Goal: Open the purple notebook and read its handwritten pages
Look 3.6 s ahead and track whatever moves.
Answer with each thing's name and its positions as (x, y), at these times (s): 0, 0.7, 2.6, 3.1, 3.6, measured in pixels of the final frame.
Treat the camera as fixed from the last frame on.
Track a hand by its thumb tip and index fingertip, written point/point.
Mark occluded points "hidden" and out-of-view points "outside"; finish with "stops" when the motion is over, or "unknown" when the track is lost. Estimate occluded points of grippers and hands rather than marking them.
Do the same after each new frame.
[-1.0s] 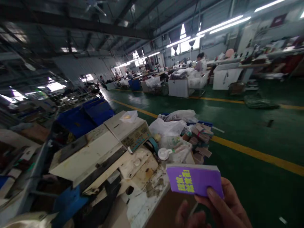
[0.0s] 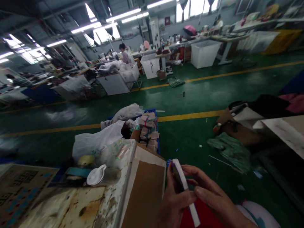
small purple notebook: (184, 190) (244, 128) (215, 81) (210, 75) (205, 61)
left hand: (194, 196)/(179, 164) (258, 126)/(232, 121) (212, 83)/(214, 88) (213, 76)/(210, 77) (205, 61)/(203, 65)
right hand: (196, 185)/(184, 171) (248, 122)/(236, 119) (230, 70)/(228, 75) unknown

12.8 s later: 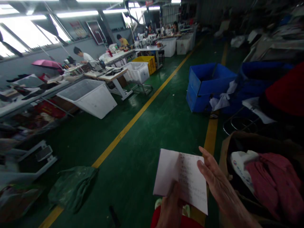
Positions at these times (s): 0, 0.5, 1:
small purple notebook: (181, 179) (165, 130) (162, 105)
right hand: (199, 159)/(200, 148) (184, 127)/(183, 124) (174, 95)/(171, 99)

